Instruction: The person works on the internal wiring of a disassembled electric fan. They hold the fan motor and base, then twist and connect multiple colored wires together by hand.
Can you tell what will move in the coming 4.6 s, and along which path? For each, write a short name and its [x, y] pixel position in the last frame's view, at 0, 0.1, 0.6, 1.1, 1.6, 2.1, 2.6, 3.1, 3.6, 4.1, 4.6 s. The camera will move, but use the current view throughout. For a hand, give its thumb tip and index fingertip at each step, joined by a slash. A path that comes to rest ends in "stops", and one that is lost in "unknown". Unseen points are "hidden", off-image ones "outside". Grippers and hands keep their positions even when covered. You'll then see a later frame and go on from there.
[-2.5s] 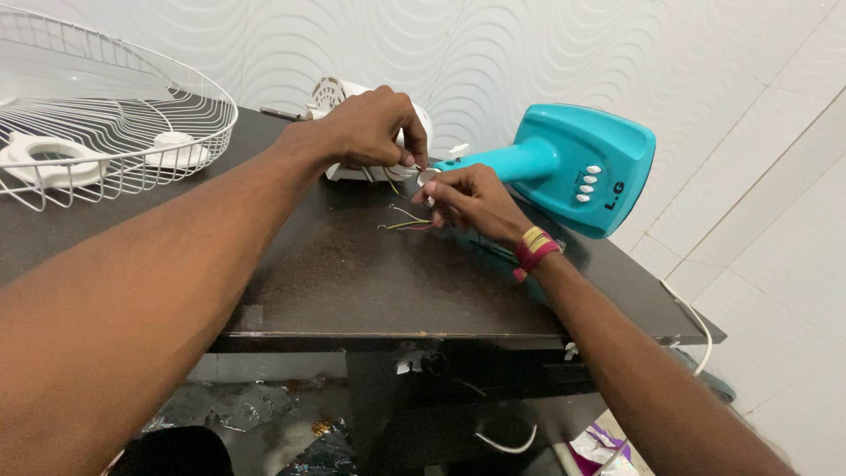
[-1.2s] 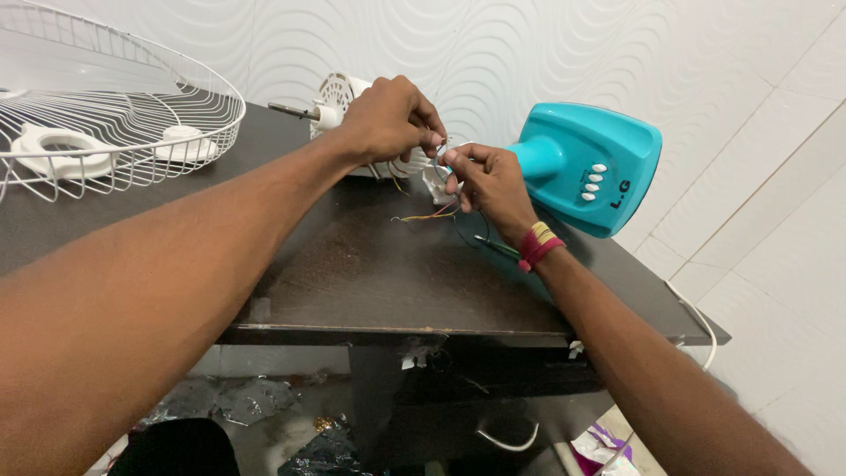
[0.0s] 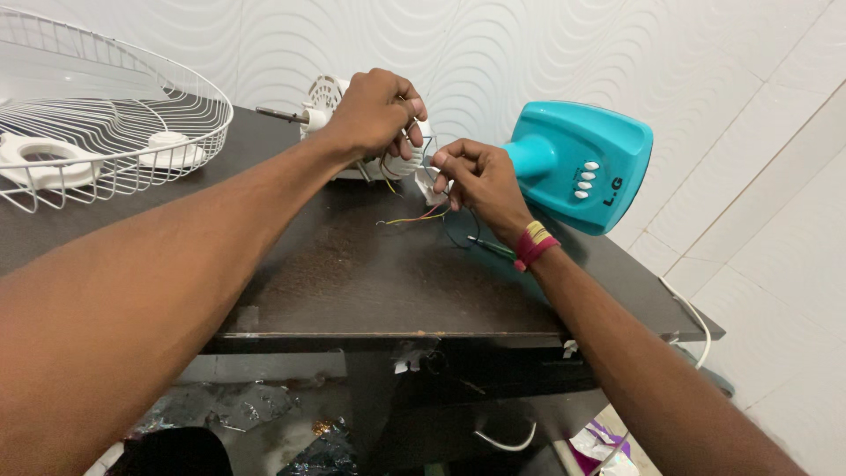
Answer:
grey and black wire pair: [428, 145] [424, 146] [427, 157] [428, 155] [427, 159] [427, 161] [430, 163] [430, 164] stops
left hand: [415, 102]/[422, 116] [412, 102]/[421, 113] [424, 144]/[427, 145] [424, 138]/[426, 137] [423, 141]/[427, 136] [431, 147]/[430, 146] [433, 160]/[429, 155] [435, 163]/[422, 158] [416, 166]/[420, 162] [414, 159]/[423, 157] [419, 159]/[422, 161]
right hand: [439, 155]/[433, 165] [443, 151]/[436, 159] [436, 153]/[431, 157] [435, 157]/[432, 161] [439, 159]/[434, 166] [434, 160]/[440, 159] [440, 156]/[440, 141] [433, 155]/[446, 155] [445, 161]/[440, 173] [443, 163]/[436, 172] [436, 173]/[441, 157]

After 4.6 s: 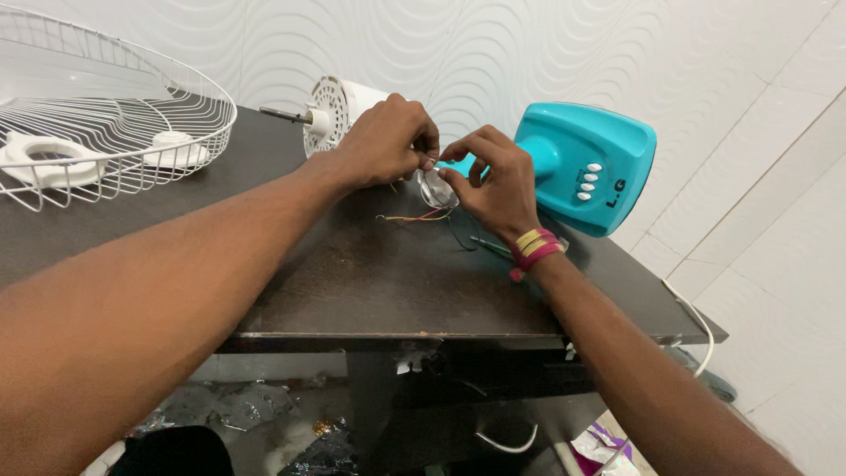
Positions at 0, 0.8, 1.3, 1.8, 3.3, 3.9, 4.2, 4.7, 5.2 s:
right hand: [441, 175]/[446, 159] [450, 160]/[443, 175] [460, 148]/[460, 149] [437, 161]/[445, 151] [435, 166]/[448, 154] [453, 159]/[441, 168] [451, 158]/[442, 170] [443, 166]/[454, 146] [446, 157]/[450, 165]

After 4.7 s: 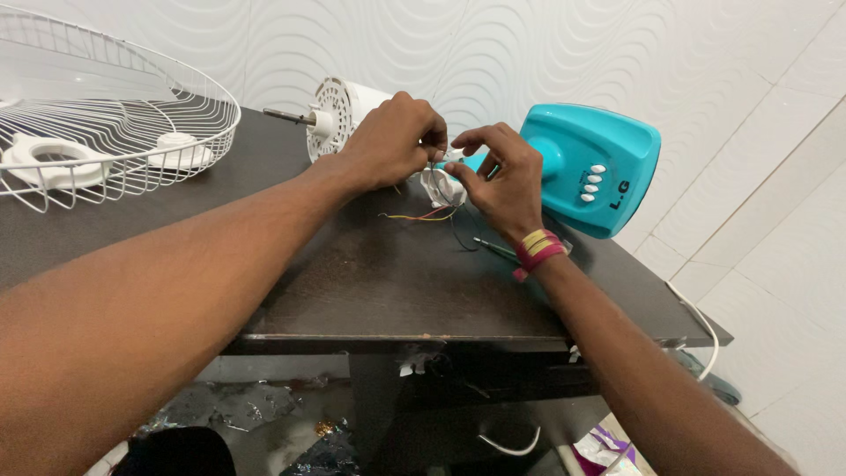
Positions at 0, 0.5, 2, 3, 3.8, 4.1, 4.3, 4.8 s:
right hand: [445, 165]/[457, 146] [449, 157]/[452, 165] [442, 163]/[445, 149] [455, 152]/[453, 161] [445, 158]/[449, 159] [442, 162]/[441, 169] [447, 161]/[443, 158] [444, 158]/[457, 147]

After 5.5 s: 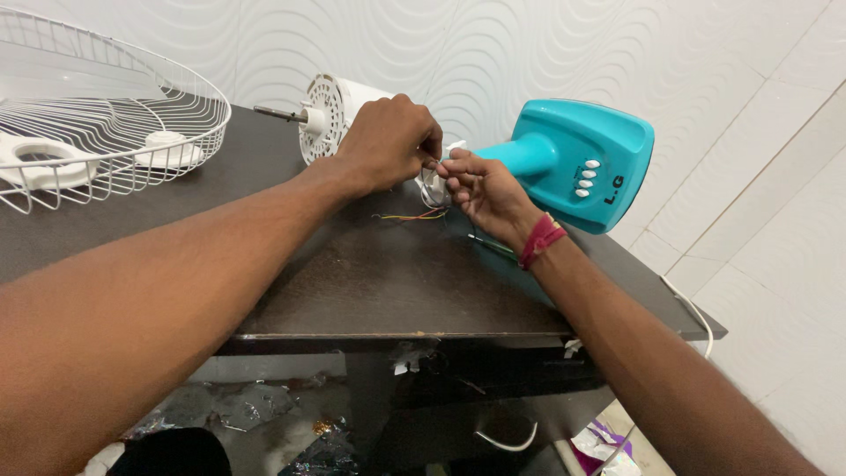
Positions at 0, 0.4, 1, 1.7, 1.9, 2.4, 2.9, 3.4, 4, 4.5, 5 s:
red wire pair: [423, 214] [423, 214] [423, 214] [423, 214] [423, 214] [423, 214] [423, 214] [415, 217] [454, 137] [431, 148] [429, 154]
left hand: [429, 162]/[429, 158] [426, 154]/[430, 149] [426, 156]/[429, 153] [431, 154]/[437, 140] [425, 151]/[429, 143] [390, 176]/[409, 157] [388, 175]/[401, 168] [384, 183]/[400, 175] [416, 139]/[421, 134] [418, 142]/[421, 137] [422, 145]/[423, 138]
right hand: [450, 162]/[450, 153] [445, 163]/[454, 147] [432, 162]/[445, 161] [442, 162]/[448, 165] [442, 163]/[450, 165] [446, 163]/[450, 166] [437, 178]/[454, 170] [429, 220]/[420, 206] [459, 137]/[455, 142] [439, 155]/[434, 153] [438, 158]/[433, 157]

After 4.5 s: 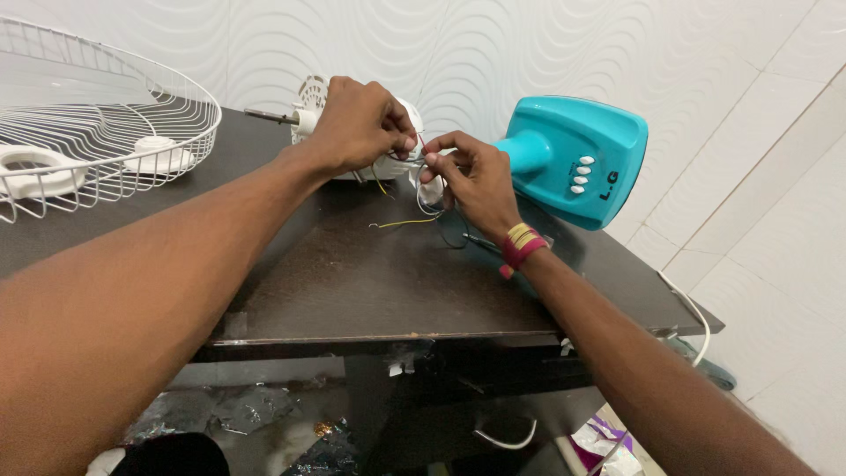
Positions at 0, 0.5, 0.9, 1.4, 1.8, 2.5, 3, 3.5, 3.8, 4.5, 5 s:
red wire pair: [422, 147] [420, 153] [419, 159] [423, 167] [413, 170] [414, 168] [418, 170] [415, 165] [417, 170] stops
left hand: [408, 142]/[411, 136] [412, 144]/[413, 137] [417, 145]/[415, 141] [421, 152]/[414, 153] [412, 164]/[405, 167] [414, 167]/[404, 170] [417, 166]/[407, 170] [414, 180]/[409, 165] [419, 174]/[408, 162] [410, 164]/[414, 157] [411, 162]/[415, 161]
right hand: [429, 153]/[424, 152] [428, 157]/[423, 156] [425, 158]/[422, 161] [433, 154]/[436, 137] [425, 162]/[420, 145] [420, 165]/[419, 152] [419, 162]/[425, 154] [419, 161]/[432, 158] [422, 160]/[434, 162] [432, 161]/[425, 169] [431, 159]/[429, 171]

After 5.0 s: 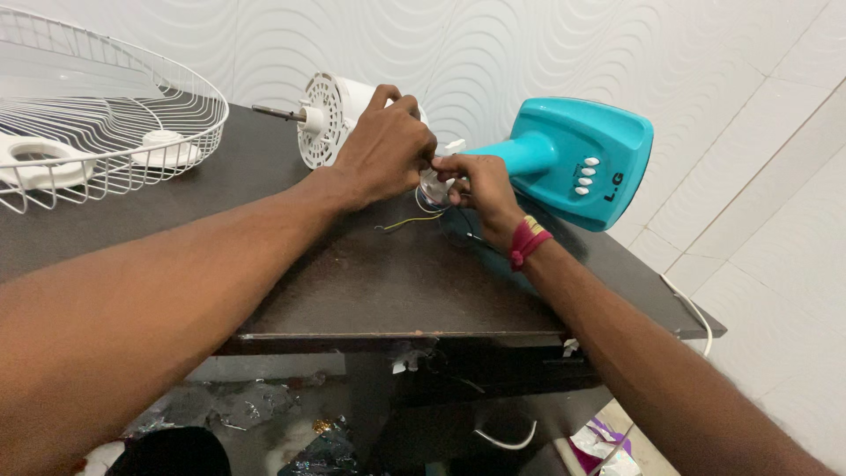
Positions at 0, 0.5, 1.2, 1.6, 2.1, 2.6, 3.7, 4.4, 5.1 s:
right hand: [439, 160]/[436, 171] [444, 158]/[436, 168] [454, 148]/[458, 144] [437, 161]/[445, 150] [434, 161]/[443, 154] [438, 157]/[441, 162] [448, 158]/[449, 153] [441, 156]/[435, 167] [455, 147]/[442, 168]

